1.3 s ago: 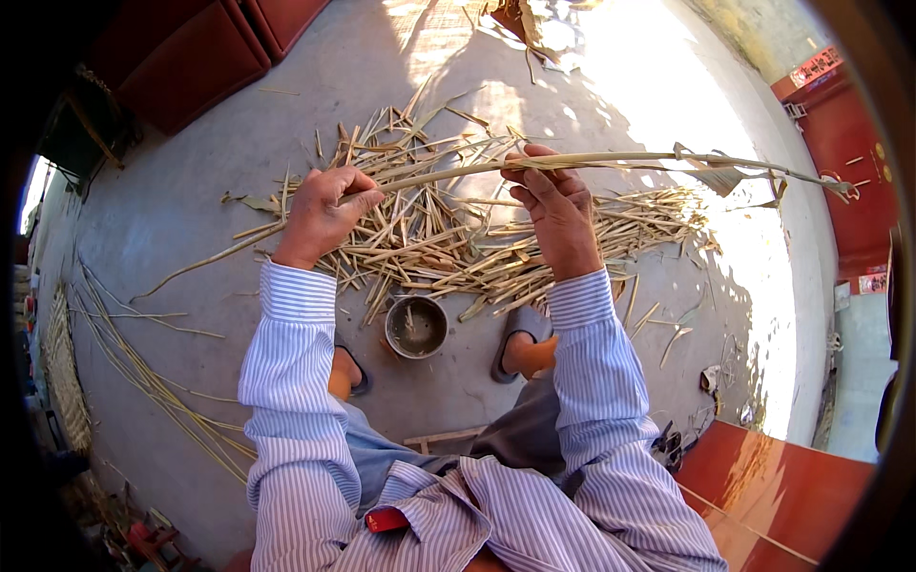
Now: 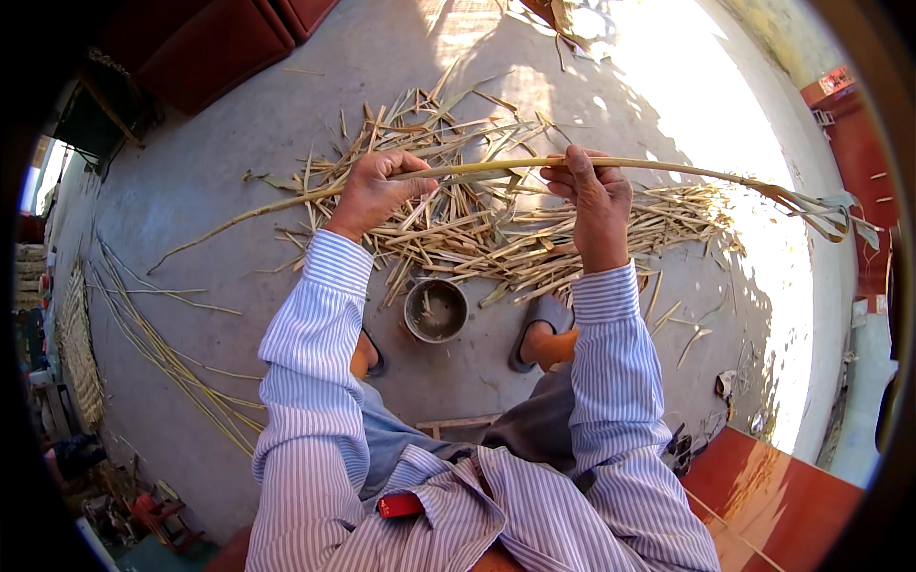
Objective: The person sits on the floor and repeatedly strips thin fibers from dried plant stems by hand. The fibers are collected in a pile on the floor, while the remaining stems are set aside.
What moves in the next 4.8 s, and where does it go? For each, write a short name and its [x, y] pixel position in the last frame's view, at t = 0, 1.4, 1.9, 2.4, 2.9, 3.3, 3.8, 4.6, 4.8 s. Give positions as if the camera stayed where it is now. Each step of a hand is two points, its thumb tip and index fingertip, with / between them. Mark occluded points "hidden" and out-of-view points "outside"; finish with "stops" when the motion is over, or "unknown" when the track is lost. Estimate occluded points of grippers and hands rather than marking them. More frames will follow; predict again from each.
long dried leafy plant stem: [487, 166] [507, 165] [510, 170] [494, 178] [483, 173] [483, 175] [503, 172] [490, 174] [486, 168]
left hand: [432, 176]/[425, 169] [438, 186]/[430, 178] [489, 180]/[480, 170] [359, 140]/[337, 132] [436, 181]/[428, 175] [438, 193]/[432, 184] [434, 190]/[426, 181] [390, 166]/[372, 148] [421, 182]/[409, 168]
right hand: [578, 148]/[567, 152] [595, 157]/[583, 153] [557, 163]/[532, 162] [580, 162]/[565, 166] [585, 156]/[570, 162] [588, 157]/[573, 160] [586, 159]/[570, 155] [606, 155]/[594, 165] [607, 148]/[595, 163]

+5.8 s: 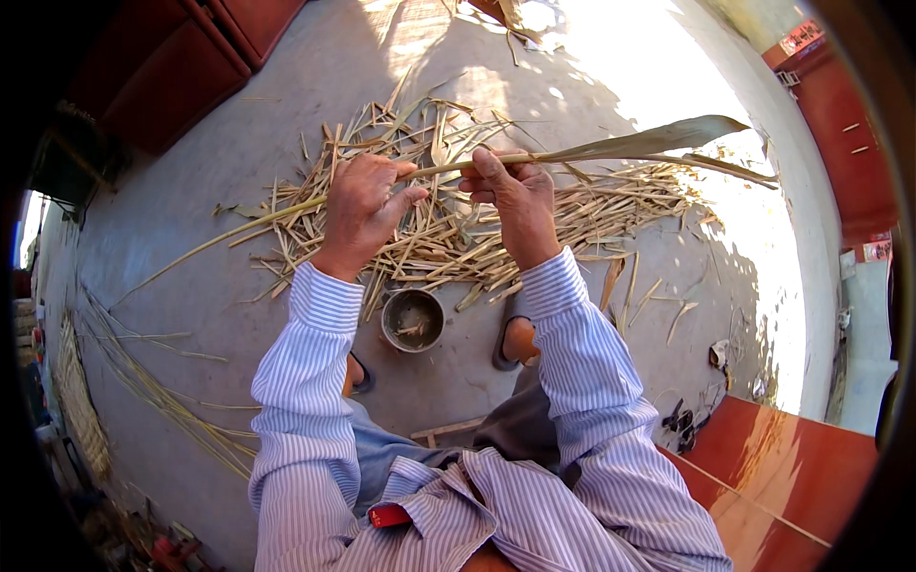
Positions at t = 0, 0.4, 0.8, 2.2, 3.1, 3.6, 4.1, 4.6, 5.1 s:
long dried leafy plant stem: [447, 169] [389, 178] [381, 194] [415, 184] [369, 186] [382, 247] [375, 185] [400, 179] [377, 195]
left hand: [413, 187]/[402, 175] [383, 190]/[375, 186] [393, 164]/[388, 161] [361, 190]/[357, 187] [365, 191]/[340, 179] [381, 243]/[357, 238] [352, 195]/[336, 187] [376, 197]/[365, 187] [328, 138]/[319, 134]
right hand: [489, 151]/[483, 153] [532, 152]/[522, 143] [497, 165]/[482, 160] [548, 166]/[543, 158] [596, 150]/[588, 138] [590, 136]/[578, 127] [548, 139]/[536, 140] [491, 158]/[481, 150] [493, 157]/[485, 166]

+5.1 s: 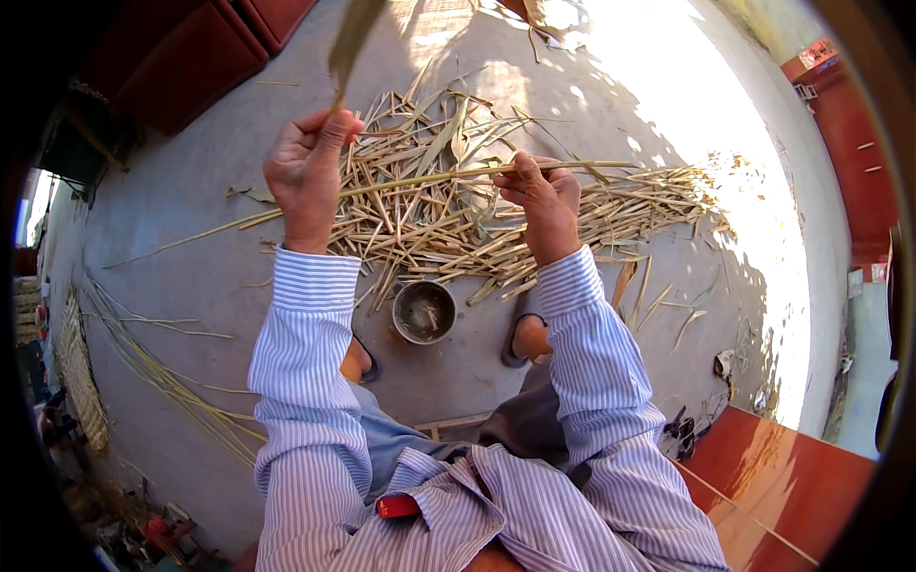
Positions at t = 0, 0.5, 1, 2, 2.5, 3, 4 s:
long dried leafy plant stem: [401, 183] [389, 188] [414, 173] [347, 210] [352, 204] [347, 209] [293, 220]
left hand: [356, 123]/[346, 117] [440, 189]/[431, 179] [340, 146]/[337, 148] [464, 187]/[454, 177] [466, 190]/[455, 178] [311, 115]/[309, 122] [392, 162]/[374, 145]
right hand: [520, 153]/[511, 161] [525, 150]/[514, 153] [574, 151]/[564, 147] [522, 153]/[509, 168] [518, 159]/[500, 165] [526, 166]/[508, 168] [515, 162]/[500, 158]

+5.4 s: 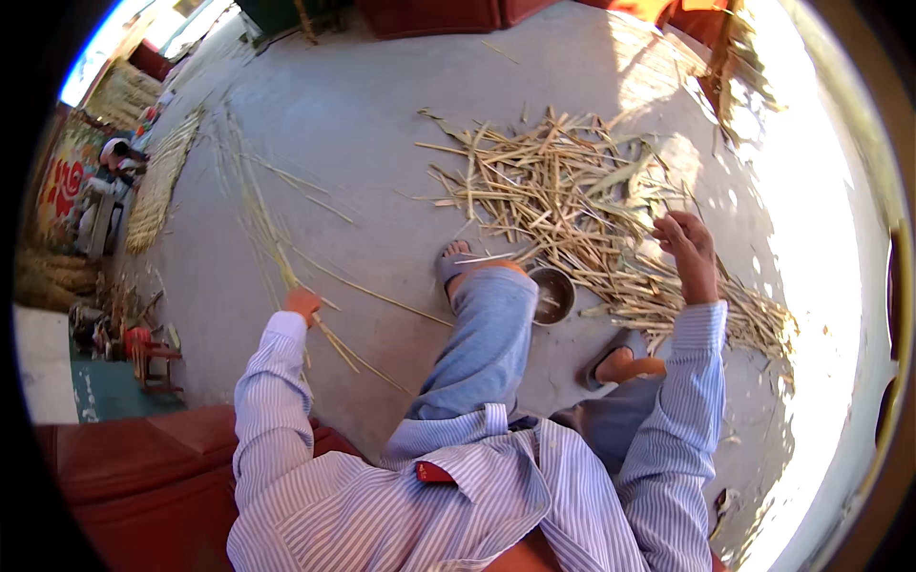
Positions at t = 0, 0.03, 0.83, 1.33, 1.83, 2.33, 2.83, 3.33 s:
long dried stem with tan sheath: hidden hidden hidden [691, 287] [689, 267] [707, 264] [708, 208] [688, 193]
left hand: [316, 317]/[317, 305] [308, 324]/[309, 312] [537, 299]/[538, 282] [533, 309]/[541, 306] [568, 244]/[568, 238] [637, 222]/[643, 212] [460, 104]/[461, 94] [625, 184]/[618, 164]
right hand: [671, 218]/[668, 216] [671, 221]/[670, 219] [639, 314]/[640, 324] [673, 275]/[675, 274] [663, 243]/[662, 248] [665, 231]/[665, 234] [773, 253]/[767, 250] [759, 217]/[747, 213]

